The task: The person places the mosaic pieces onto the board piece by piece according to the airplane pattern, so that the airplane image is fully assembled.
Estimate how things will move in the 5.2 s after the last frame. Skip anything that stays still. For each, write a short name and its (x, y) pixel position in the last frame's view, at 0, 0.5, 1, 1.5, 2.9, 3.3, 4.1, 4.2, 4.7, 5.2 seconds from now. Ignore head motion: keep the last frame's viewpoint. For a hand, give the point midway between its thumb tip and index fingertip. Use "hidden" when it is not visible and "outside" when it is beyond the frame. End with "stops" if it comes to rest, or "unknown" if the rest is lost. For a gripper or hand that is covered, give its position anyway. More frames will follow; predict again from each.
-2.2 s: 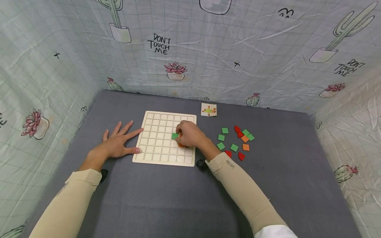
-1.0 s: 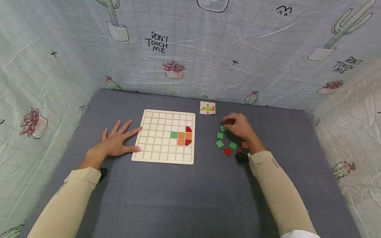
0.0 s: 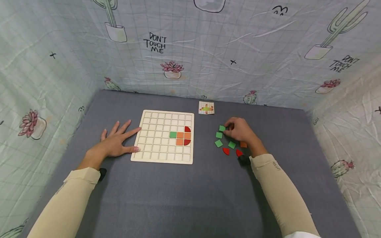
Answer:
green square tile: (222, 128) (219, 130) (214, 131) (208, 133) (192, 137) (187, 139) (179, 139) (178, 140) (174, 141) (172, 141)
right hand: (224, 130) (220, 131) (215, 133) (209, 135) (193, 139) (188, 139) (179, 141) (178, 141) (175, 142) (174, 142)

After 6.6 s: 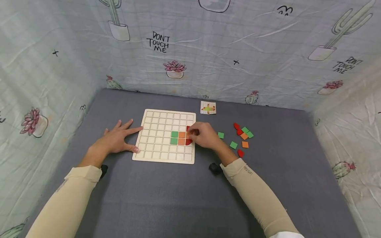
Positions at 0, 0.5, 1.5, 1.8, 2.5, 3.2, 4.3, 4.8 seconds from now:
green square tile: (221, 135) (221, 135) (220, 135) (217, 135) (207, 136) (196, 137) (182, 137) (176, 137)
right hand: (187, 135) (218, 132) (221, 136) (218, 138) (207, 139) (196, 139) (182, 138) (176, 138)

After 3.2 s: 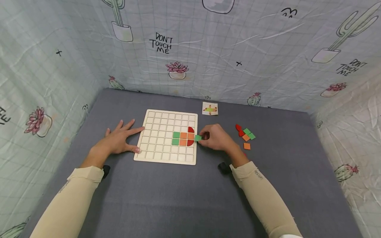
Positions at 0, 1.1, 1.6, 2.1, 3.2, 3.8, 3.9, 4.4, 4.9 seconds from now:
green square tile: (198, 138) (184, 138) (178, 138) (174, 137) (170, 135) stops
right hand: (198, 140) (184, 139) (178, 138) (174, 138) (169, 136) stops

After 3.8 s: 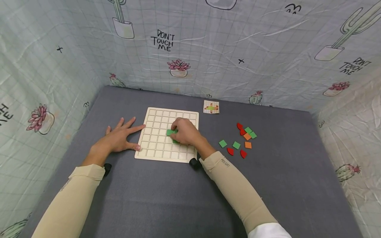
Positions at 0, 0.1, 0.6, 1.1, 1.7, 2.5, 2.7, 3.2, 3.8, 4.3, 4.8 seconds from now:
green square tile: (223, 143) (223, 143) (223, 143) (223, 143) (223, 143) (223, 143) (223, 143) (224, 143) (221, 143) (216, 143) (210, 142)
right hand: (169, 133) (169, 133) (169, 133) (169, 132) (188, 130) (219, 140) (223, 142) (224, 143) (222, 146) (216, 145) (211, 145)

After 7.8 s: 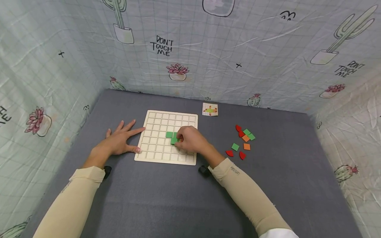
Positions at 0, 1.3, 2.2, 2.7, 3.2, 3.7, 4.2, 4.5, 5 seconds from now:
right hand: (175, 143) (169, 144) (183, 137) (223, 130) (249, 133) (252, 137) stops

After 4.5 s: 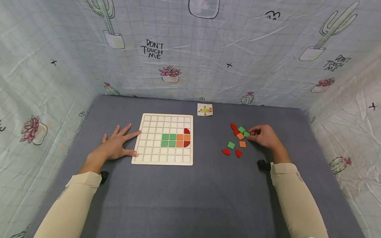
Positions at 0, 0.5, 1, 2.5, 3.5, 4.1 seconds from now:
green square tile: (246, 134) (244, 134) (238, 132) (207, 130) (188, 133) (180, 135)
right hand: (247, 136) (245, 136) (238, 134) (207, 132) (188, 135) (180, 137)

